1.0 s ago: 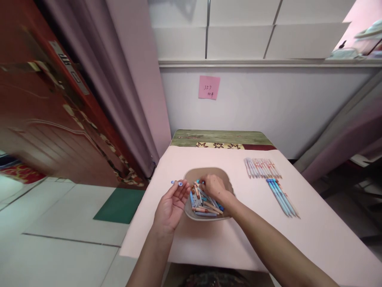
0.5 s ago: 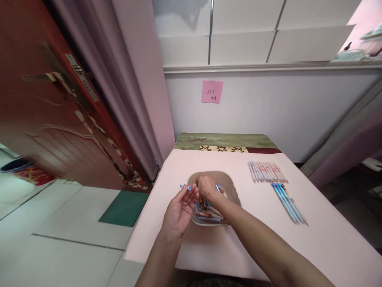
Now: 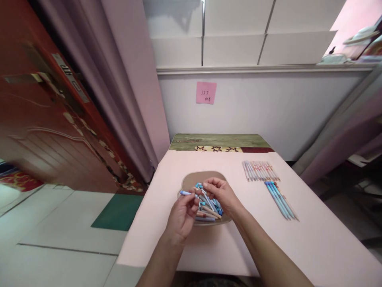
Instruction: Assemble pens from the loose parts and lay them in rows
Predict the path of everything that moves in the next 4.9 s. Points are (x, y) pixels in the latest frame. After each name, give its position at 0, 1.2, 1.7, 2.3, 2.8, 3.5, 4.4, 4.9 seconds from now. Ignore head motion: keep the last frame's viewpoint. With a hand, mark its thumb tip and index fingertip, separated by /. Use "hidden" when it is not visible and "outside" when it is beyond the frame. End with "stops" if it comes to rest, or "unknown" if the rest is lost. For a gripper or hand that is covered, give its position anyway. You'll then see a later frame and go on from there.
light blue pen barrel: (187, 194) (199, 196) (202, 196) (198, 193) (199, 196) (201, 199) (187, 187) (187, 188)
left hand: (195, 194)/(194, 191) (205, 196)/(204, 193) (202, 194)/(204, 192) (196, 191)/(199, 193) (197, 196)/(199, 197) (202, 196)/(204, 198) (186, 188)/(187, 187) (189, 188)/(190, 189)
right hand: (204, 184)/(205, 187) (220, 191)/(222, 193) (217, 199)/(212, 196) (210, 198)/(209, 198) (211, 200)/(207, 200) (208, 198)/(210, 201) (219, 190)/(218, 192) unknown

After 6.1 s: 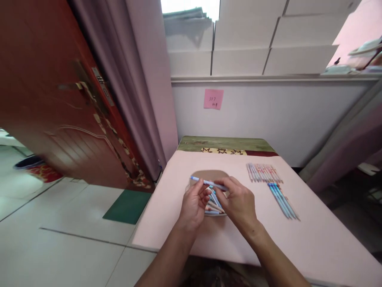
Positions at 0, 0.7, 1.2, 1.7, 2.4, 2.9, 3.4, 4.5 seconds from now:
light blue pen barrel: (199, 180) (202, 180) (216, 173) (221, 162) (235, 158) (228, 159) (225, 162) (214, 169)
light blue pen tip section: (217, 187) (222, 188) (233, 185) (235, 178) (239, 174) (232, 176) (229, 179) (220, 182)
small blue pen cap: hidden hidden hidden hidden (223, 170) hidden hidden (210, 154)
left hand: (203, 180)/(205, 181) (206, 180)/(207, 182) (222, 172)/(221, 176) (228, 164)/(228, 168) (192, 179)/(192, 179) unknown
right hand: (217, 187)/(215, 184) (219, 188)/(221, 184) (228, 184)/(230, 184) (234, 169)/(231, 180) (238, 163)/(234, 167) (232, 164)/(228, 171) (229, 166)/(225, 173) (218, 177)/(217, 180)

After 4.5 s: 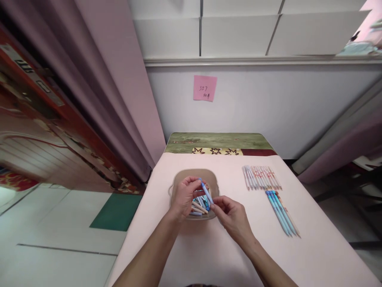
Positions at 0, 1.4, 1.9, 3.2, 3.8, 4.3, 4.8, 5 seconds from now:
light blue pen barrel: (207, 193) (272, 203) stops
light blue pen tip section: (215, 209) hidden (278, 225) stops
small blue pen cap: (201, 181) (268, 193) (265, 193) stops
left hand: (203, 180)/(199, 181) (206, 220)/(213, 217) (185, 205)/(188, 202) (169, 192)/(170, 191) (167, 194)/(168, 192) (169, 195)/(168, 193) (190, 186)/(190, 185) (190, 186)/(190, 186)
right hand: (212, 205)/(212, 206) (277, 210)/(278, 214) (216, 195)/(214, 196) (203, 181)/(203, 183) (202, 182)/(200, 183) (193, 191)/(194, 191) (196, 194)/(197, 197) (198, 190)/(196, 190)

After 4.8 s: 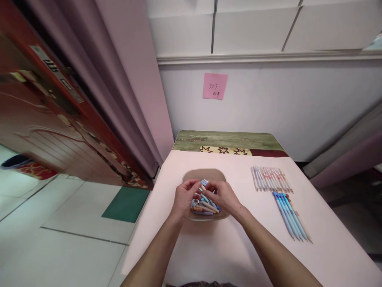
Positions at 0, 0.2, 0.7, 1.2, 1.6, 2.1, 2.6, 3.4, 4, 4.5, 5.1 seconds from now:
peach pen barrel: (201, 190) (201, 185) (203, 187) (170, 178) (170, 187) (171, 186) (188, 188) (200, 188) (182, 187) (182, 186) (185, 184)
left hand: (200, 183)/(199, 182) (199, 183)/(199, 183) (203, 185)/(204, 183) (174, 179)/(175, 178) (171, 186)/(172, 185) (172, 186)/(172, 185) (187, 188)/(187, 187) (197, 187)/(199, 187) (181, 186)/(182, 185) (183, 186)/(184, 185) (185, 184)/(185, 184)
right hand: (205, 191)/(206, 194) (208, 187)/(205, 187) (208, 188)/(205, 185) (206, 174)/(205, 175) (195, 185)/(195, 184) (191, 189)/(191, 184) (202, 177)/(200, 176) (220, 187)/(218, 183) (214, 199)/(214, 200) unknown

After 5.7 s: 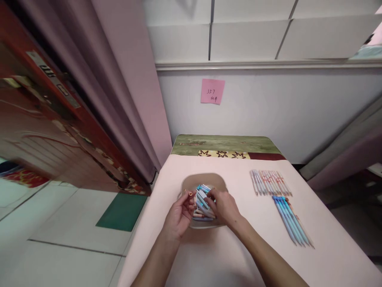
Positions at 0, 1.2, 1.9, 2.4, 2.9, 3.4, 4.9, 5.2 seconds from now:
peach pen barrel: (189, 194) (181, 193) (181, 192) (183, 192) (188, 194) (186, 195) (188, 195) (181, 195)
right hand: (207, 198)/(208, 199) (213, 189)/(212, 190) (209, 196)/(209, 198) (212, 193)/(212, 191) (208, 199)/(206, 199) (207, 200)/(205, 200) (218, 200)/(218, 202) (214, 208)/(213, 206)

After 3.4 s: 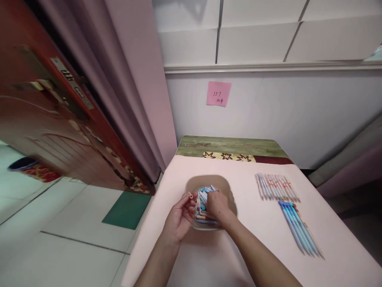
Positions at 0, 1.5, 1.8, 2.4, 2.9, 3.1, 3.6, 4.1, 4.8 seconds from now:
peach pen barrel: (190, 195) (193, 195) (186, 195) (195, 195) (197, 199) stops
peach pen tip section: hidden hidden hidden (219, 193) (209, 202) (210, 202) (210, 199) stops
white pen refill: hidden hidden hidden hidden (217, 188) (219, 189) (223, 189) (230, 198) (230, 193)
left hand: (190, 196)/(191, 194) (195, 197)/(193, 195) (188, 196)/(189, 193) (201, 197)/(201, 194) (207, 201)/(206, 197) (208, 202)/(205, 201) (203, 199)/(205, 200) (199, 196)/(200, 197) (201, 198)/(201, 198)
right hand: (211, 202)/(209, 201) (222, 202)/(222, 204) (218, 210)/(217, 208) (218, 200)/(218, 201) (207, 193)/(210, 200) (207, 193)/(208, 198) (209, 190)/(209, 196) (215, 189)/(210, 189) (219, 192)/(216, 186)

